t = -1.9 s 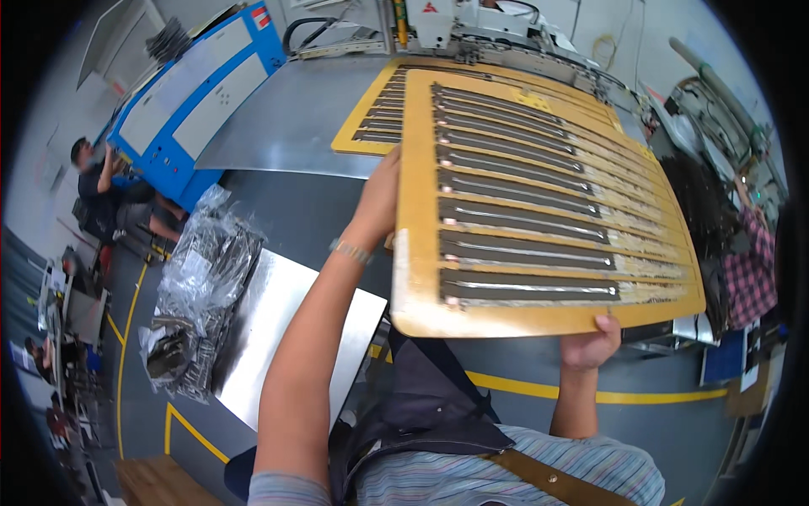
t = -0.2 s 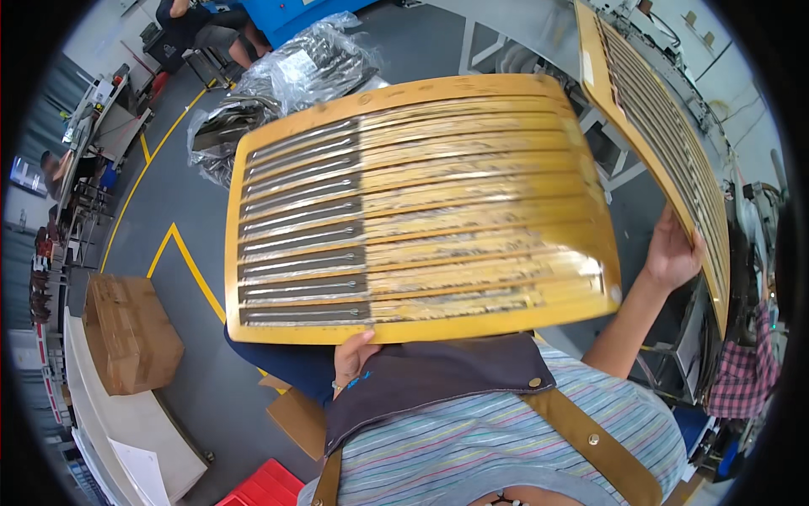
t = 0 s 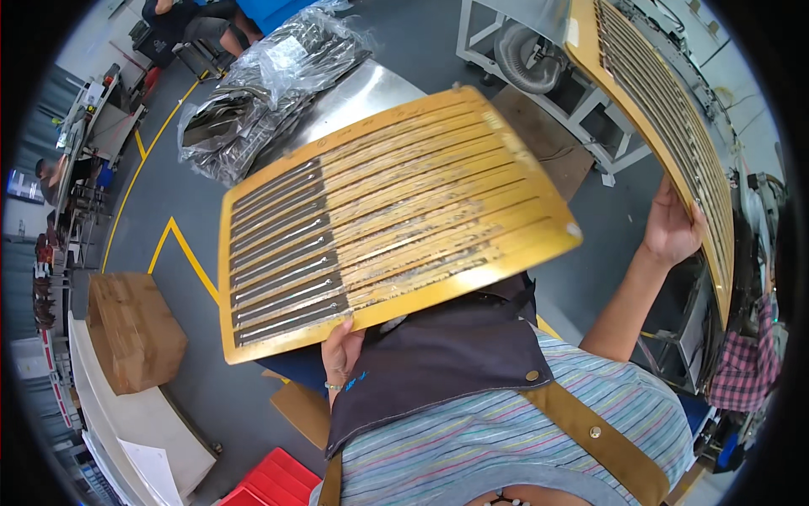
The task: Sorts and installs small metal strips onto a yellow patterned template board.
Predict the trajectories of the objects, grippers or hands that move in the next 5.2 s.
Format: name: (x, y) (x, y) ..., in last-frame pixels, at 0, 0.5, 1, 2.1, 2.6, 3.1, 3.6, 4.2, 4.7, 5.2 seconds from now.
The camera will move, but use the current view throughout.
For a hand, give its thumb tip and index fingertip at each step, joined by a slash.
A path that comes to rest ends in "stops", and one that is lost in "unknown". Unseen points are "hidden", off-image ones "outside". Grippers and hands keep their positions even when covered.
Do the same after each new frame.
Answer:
yellow slotted template board: (670, 133) (654, 130) (663, 135) (635, 74) (633, 71) (631, 70) (631, 70) (632, 73) (635, 77) (627, 65)
yellow slotted template board: (386, 221) (394, 159) (394, 159) (394, 159) (394, 159) (375, 160) (373, 179) (378, 179) stops
left hand: (346, 323)/(344, 296) (419, 240)/(432, 237) (524, 124)/(533, 78) (527, 33)/(508, 8) (398, 179)/(379, 155) (272, 268)/(257, 272) (270, 277)/(264, 281) (268, 272)/(266, 280) (272, 271)/(268, 280) (278, 276)/(272, 282)
right hand: (696, 207)/(699, 166) (631, 164)/(633, 144) (702, 236)/(713, 232) (648, 130)/(668, 114) (649, 122)/(666, 110) (449, 123)/(459, 97) (541, 74)/(539, 60) (621, 60)/(604, 43) (605, 42)/(593, 28) (636, 68)/(625, 59)

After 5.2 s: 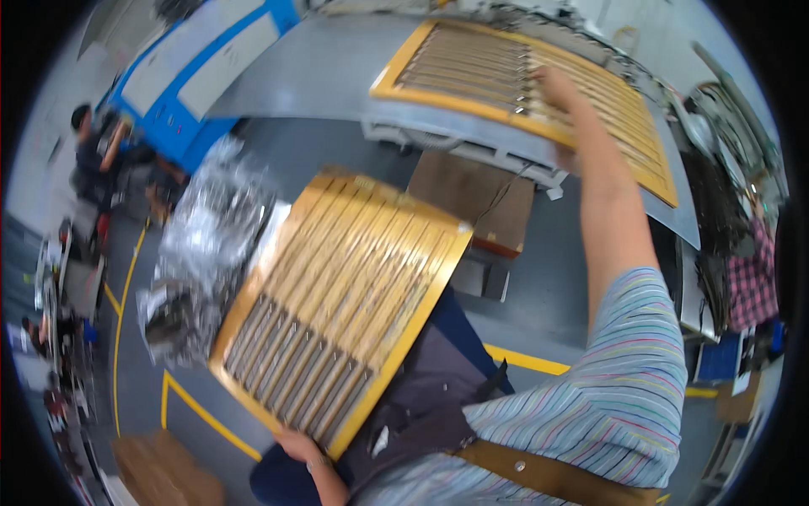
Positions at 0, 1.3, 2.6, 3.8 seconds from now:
yellow slotted template board: (537, 89) (447, 284) stops
left hand: (279, 423)/(276, 427) (304, 415)/(297, 408) (339, 436)/(334, 438) (327, 428)/(327, 431)
right hand: (547, 84)/(533, 79) (383, 312)/(371, 285) (341, 441)/(327, 432) (328, 417)/(316, 412)

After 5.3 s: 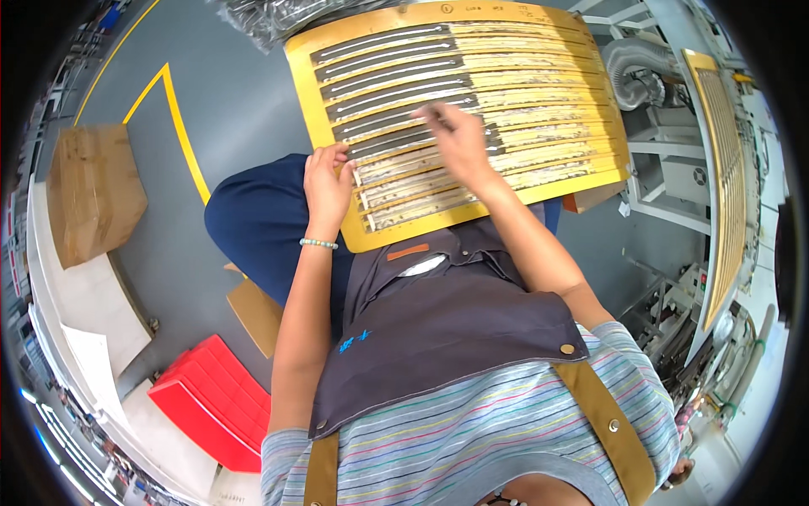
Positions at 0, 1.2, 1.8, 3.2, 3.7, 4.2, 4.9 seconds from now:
yellow slotted template board: (468, 116) (468, 116) (468, 116) (468, 116) (468, 116) (468, 116) (449, 96)
bundle of dark zipper strips: (445, 126) (412, 112) (450, 60) (411, 74) (416, 68) (275, 159) (316, 297)
left hand: (350, 164)/(343, 150) (344, 139)/(335, 132) (336, 111)/(330, 111) (338, 70)/(335, 70) (330, 57)/(332, 52) (220, 118)/(267, 91) (321, 308)/(317, 310)
right hand: (423, 114)/(415, 112) (374, 135)/(357, 110) (423, 57)/(417, 50) (366, 76)/(352, 61) (374, 65)/(358, 48) (269, 206)/(238, 185) (468, 129)/(464, 112)

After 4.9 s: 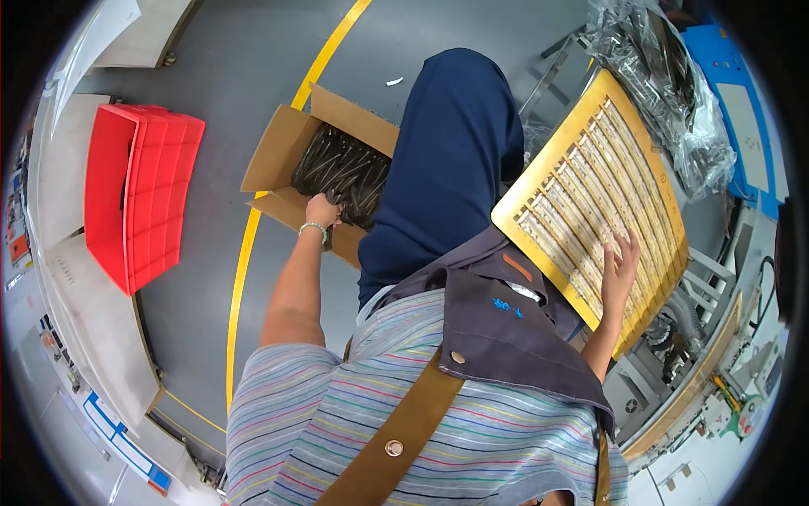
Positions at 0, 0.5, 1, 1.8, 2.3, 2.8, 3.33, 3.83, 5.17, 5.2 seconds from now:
yellow slotted template board: (600, 209) (603, 211) (587, 226) stops
bundle of dark zipper strips: (344, 196) (331, 168) hidden hidden hidden hidden hidden hidden hidden hidden
bundle of dark zipper strips: hidden hidden (665, 51) (657, 57) (678, 71) (691, 66) (732, 262) (673, 321) (625, 275) (625, 275)
left hand: (338, 208)/(332, 206) (319, 178)/(304, 169) (495, 17)/(493, 8) (648, 88)/(659, 80) (645, 81)/(663, 68) (634, 60)/(650, 55) (657, 85)/(650, 61) (640, 88)/(634, 87) (542, 184)/(541, 186) (538, 186)/(537, 188)
right hand: (609, 246)/(615, 235) (588, 234)/(596, 222) (674, 84)/(671, 77) (676, 86)/(676, 82) (686, 88)/(688, 91) (709, 89)/(704, 92) (741, 296)/(742, 280) (678, 332)/(680, 317) (568, 290)/(560, 291) (567, 288)/(559, 288)

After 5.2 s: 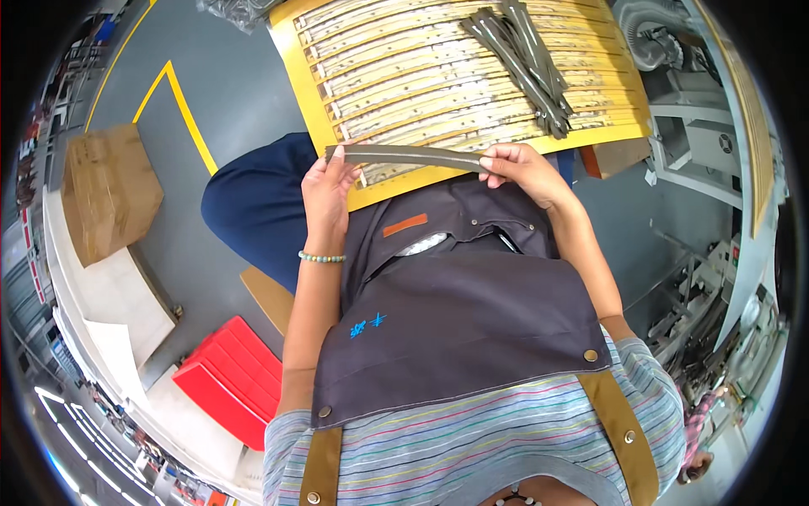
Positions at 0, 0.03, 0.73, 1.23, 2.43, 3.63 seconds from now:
single dark zipper strip: (407, 154) (407, 155) (425, 171) (421, 158) (420, 155) (435, 149)
left hand: (336, 149)/(346, 143) (339, 151)/(347, 147) (358, 187)/(355, 189) (353, 178)/(350, 179) (358, 171)/(306, 157) (437, 183)/(449, 155)
right hand: (481, 162)/(479, 171) (482, 159)/(479, 167) (487, 154)/(489, 159) (478, 138)/(484, 142) (474, 135)/(483, 134) (524, 116)/(535, 116)

